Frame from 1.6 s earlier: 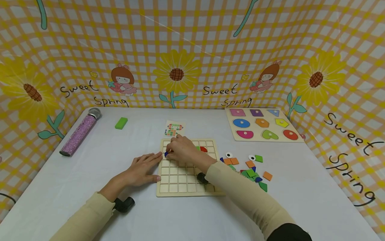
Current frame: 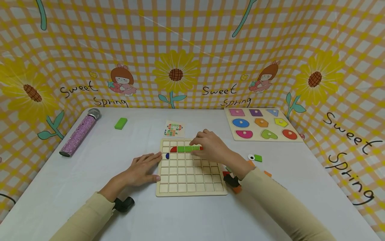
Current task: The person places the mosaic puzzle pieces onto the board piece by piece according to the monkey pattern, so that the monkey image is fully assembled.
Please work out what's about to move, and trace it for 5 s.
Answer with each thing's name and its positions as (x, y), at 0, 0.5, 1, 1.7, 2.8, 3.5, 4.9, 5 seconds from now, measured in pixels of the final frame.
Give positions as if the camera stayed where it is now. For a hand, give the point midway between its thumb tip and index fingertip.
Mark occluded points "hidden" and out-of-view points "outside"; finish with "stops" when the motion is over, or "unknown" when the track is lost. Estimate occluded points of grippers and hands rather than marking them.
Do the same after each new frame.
orange square tile: (234, 160) (234, 160) (234, 160) (234, 161) (197, 153) (175, 153) stops
right hand: (202, 150) (235, 154) (244, 159) (245, 161) (209, 153) (188, 153) stops

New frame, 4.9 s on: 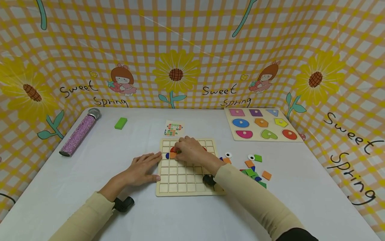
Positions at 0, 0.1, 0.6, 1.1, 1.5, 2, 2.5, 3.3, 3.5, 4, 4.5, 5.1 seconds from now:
round white eye tile: (228, 155) (228, 155) hidden hidden hidden (228, 154) (229, 154) (201, 153) (195, 152) (186, 153) (182, 154) (180, 155)
right hand: (186, 155) (185, 155) (198, 148) (226, 148) (235, 152) (237, 155) (237, 154) (210, 153) (204, 153) (196, 153) (192, 154) (191, 155)

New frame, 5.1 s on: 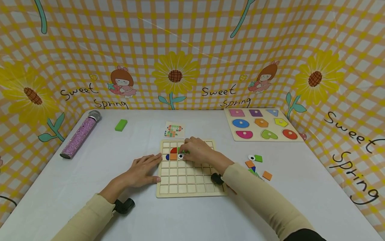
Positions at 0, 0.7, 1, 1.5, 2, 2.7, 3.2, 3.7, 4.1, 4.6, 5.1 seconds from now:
round white eye tile: (251, 158) (251, 158) (251, 158) hidden hidden (252, 157) (251, 157) (236, 154) (218, 156) (198, 153) (195, 152)
right hand: (191, 156) (193, 154) (204, 148) (240, 148) (257, 154) (260, 158) (260, 158) (246, 155) (228, 156) (209, 153) (206, 153)

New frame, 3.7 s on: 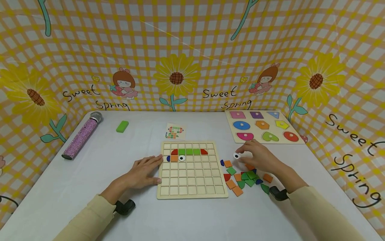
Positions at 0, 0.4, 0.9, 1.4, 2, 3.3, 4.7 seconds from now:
round white eye tile: (237, 155) (219, 157) (198, 154) (196, 153) (197, 157) stops
right hand: (246, 156) (229, 158) (210, 155) (207, 154) (208, 157) (235, 153) (238, 162)

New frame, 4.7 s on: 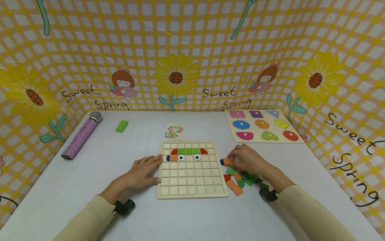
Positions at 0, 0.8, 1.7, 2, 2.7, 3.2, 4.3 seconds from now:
orange square tile: (227, 161) (207, 157) stops
right hand: (238, 162) (219, 156) (217, 157) (216, 157) (227, 152) (250, 155) (267, 180)

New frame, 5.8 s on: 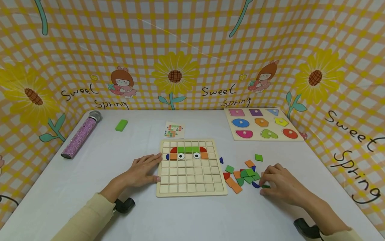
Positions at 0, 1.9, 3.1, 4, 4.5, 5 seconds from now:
dark blue semicircle tile: (256, 185) (256, 178) (211, 154) stops
right hand: (268, 189) (264, 179) (220, 155) stops

